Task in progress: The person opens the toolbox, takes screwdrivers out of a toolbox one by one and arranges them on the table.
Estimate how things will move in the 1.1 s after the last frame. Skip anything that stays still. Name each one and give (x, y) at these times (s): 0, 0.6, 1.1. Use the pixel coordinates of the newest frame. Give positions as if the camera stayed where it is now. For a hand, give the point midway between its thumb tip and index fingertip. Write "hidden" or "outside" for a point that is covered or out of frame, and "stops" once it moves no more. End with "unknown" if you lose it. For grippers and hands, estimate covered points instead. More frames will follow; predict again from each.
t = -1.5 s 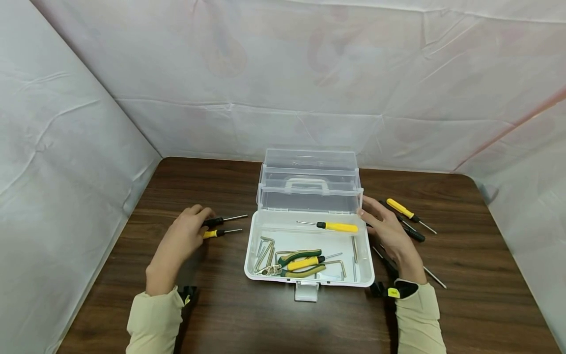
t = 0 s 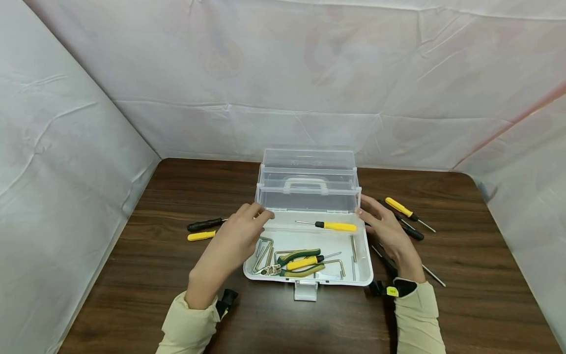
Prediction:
left hand: (263, 223) (291, 226) unknown

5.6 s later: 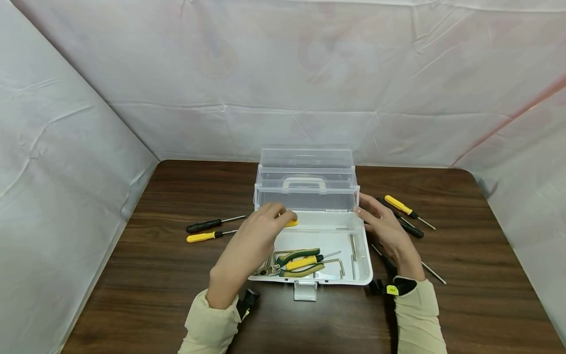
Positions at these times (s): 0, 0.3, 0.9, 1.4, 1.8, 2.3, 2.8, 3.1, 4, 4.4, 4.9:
yellow and black screwdriver: (272, 224) (263, 228) (235, 239) (212, 247) (207, 253) stops
left hand: (280, 226) (275, 229) (249, 239) (226, 244) (220, 247) (219, 250) (219, 251) (218, 253) (221, 252) (225, 251) (247, 249)

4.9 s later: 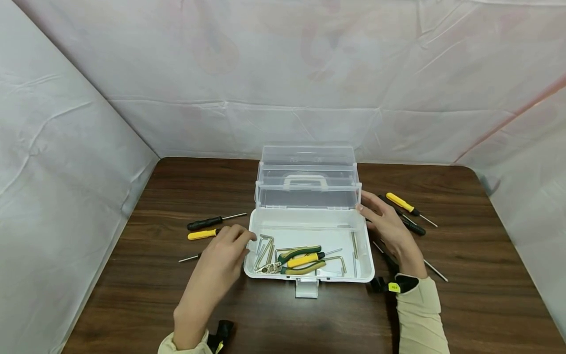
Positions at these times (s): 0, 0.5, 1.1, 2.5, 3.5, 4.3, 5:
left hand: (248, 247) (280, 254) (303, 255) (304, 261) (303, 254) (298, 258) (291, 254)

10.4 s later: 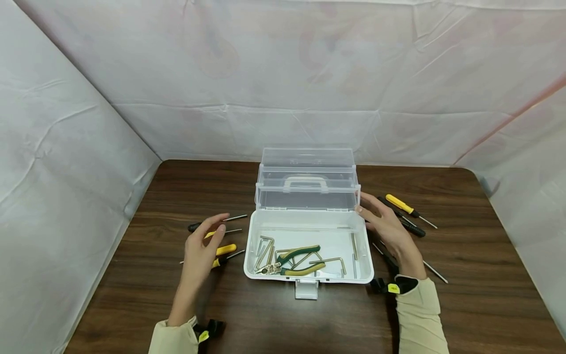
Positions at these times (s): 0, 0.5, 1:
left hand: (223, 222) (239, 199) (250, 189)

